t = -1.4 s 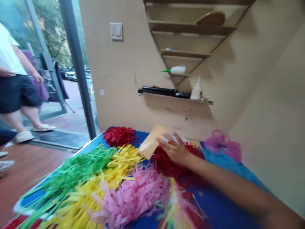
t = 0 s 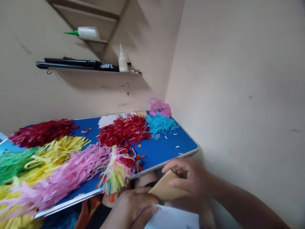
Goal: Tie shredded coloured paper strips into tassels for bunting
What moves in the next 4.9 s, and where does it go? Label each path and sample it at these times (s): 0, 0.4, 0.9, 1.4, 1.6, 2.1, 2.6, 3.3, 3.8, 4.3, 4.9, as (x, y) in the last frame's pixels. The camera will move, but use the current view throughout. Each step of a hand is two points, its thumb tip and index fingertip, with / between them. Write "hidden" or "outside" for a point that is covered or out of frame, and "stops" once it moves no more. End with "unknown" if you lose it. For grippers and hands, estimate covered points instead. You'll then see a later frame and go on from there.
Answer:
tan backing paper sheet: (168, 188) (172, 196) (173, 198) (166, 196) (167, 198) (162, 192) (132, 162) (130, 164) (136, 177) (143, 190) (74, 152)
white packet with bunting picture: hidden (167, 219) (169, 223) (169, 224) (168, 224) (166, 222) (154, 171) (152, 170) (149, 178) (144, 162) (88, 149)
multicoloured paper tassel bundle: (117, 169) (117, 169) (117, 169) (117, 169) (117, 169) (117, 169) (117, 169) (117, 169) (117, 169) (114, 177) (112, 186)
right hand: (168, 182)/(161, 172) (165, 176)/(157, 175) (162, 177)/(159, 174) (152, 179)/(149, 179) (153, 181)/(150, 184) (155, 182)/(154, 184) (146, 180)/(149, 180) (141, 171)/(143, 176) (157, 172)/(164, 164) (179, 153)/(182, 150) (91, 187)/(93, 193)

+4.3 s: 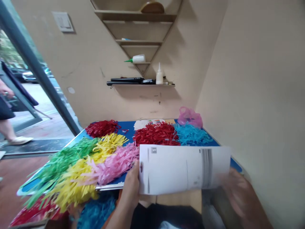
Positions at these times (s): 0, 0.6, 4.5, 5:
tan backing paper sheet: (174, 200) (126, 146) stops
white packet with bunting picture: (181, 169) (137, 146) (175, 189) (159, 186)
multicoloured paper tassel bundle: (152, 172) (138, 182) (179, 177) hidden
left hand: (138, 159)/(146, 164) (131, 167)/(131, 149) unknown
right hand: (222, 170)/(225, 167) (140, 177)/(140, 183) (182, 192)/(179, 169) unknown

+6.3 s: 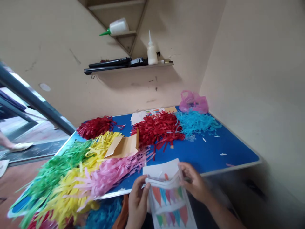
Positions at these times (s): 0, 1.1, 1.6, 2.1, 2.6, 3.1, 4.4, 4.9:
white packet with bunting picture: (168, 196) (170, 200) (171, 207) (171, 212) (173, 227) (178, 225) (182, 218) (182, 217)
left hand: (147, 185)/(146, 177) (146, 183)/(148, 177) (150, 187)/(151, 187) (153, 191)/(155, 189) (156, 202)/(158, 198) (176, 195)/(170, 176) (180, 189)/(188, 186) (178, 188)/(187, 186)
right hand: (178, 181)/(178, 166) (180, 172)/(176, 169) (176, 177)/(174, 173) (174, 180)/(171, 180) (164, 203)/(163, 201) (175, 195)/(171, 182) (181, 197)/(176, 173) (181, 196)/(176, 173)

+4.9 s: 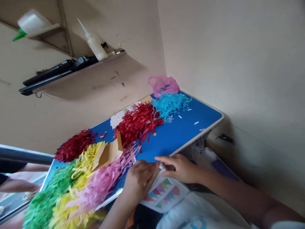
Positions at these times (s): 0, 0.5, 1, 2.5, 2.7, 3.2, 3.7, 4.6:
tan backing paper sheet: (109, 153) (109, 153) (109, 153) (131, 163) (136, 162) (128, 175) (160, 194) (159, 196)
white packet with bunting picture: (163, 192) (165, 189) (151, 182) (133, 202) stops
left hand: (156, 171)/(162, 166) (150, 182)/(151, 172) (140, 171)/(144, 165) (101, 196)/(99, 190) (104, 197)/(98, 186) outside (124, 194)/(129, 192) (122, 201)/(126, 196)
right hand: (161, 175)/(155, 159) (164, 167)/(160, 164) (149, 153)/(148, 149) (133, 156)/(130, 152) (138, 155)/(136, 150) (130, 172)/(131, 175) (154, 176)/(152, 171) (164, 172)/(173, 178)

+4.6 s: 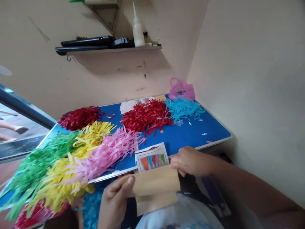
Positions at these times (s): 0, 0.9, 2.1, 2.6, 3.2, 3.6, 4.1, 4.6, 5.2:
tan backing paper sheet: (156, 187) (162, 193) (106, 129) stops
white packet with bunting picture: (152, 159) (152, 159) (155, 177) (163, 188) (192, 181) (197, 177) (199, 178) (196, 175) (197, 172)
left hand: (131, 177)/(131, 175) (140, 173)/(146, 174) (78, 123)/(73, 119) (156, 179)/(155, 170) (174, 175)/(183, 166) (177, 179)/(191, 173) (180, 180)/(196, 176) (176, 178)/(192, 173) (182, 180)/(193, 169)
right hand: (172, 165)/(179, 173) (146, 170)/(143, 170) (155, 150)/(158, 132) (163, 178)/(163, 144) (216, 178)/(215, 151) (204, 184)/(200, 183) (203, 180)/(199, 181) (200, 176)/(197, 178) (197, 171)/(197, 175)

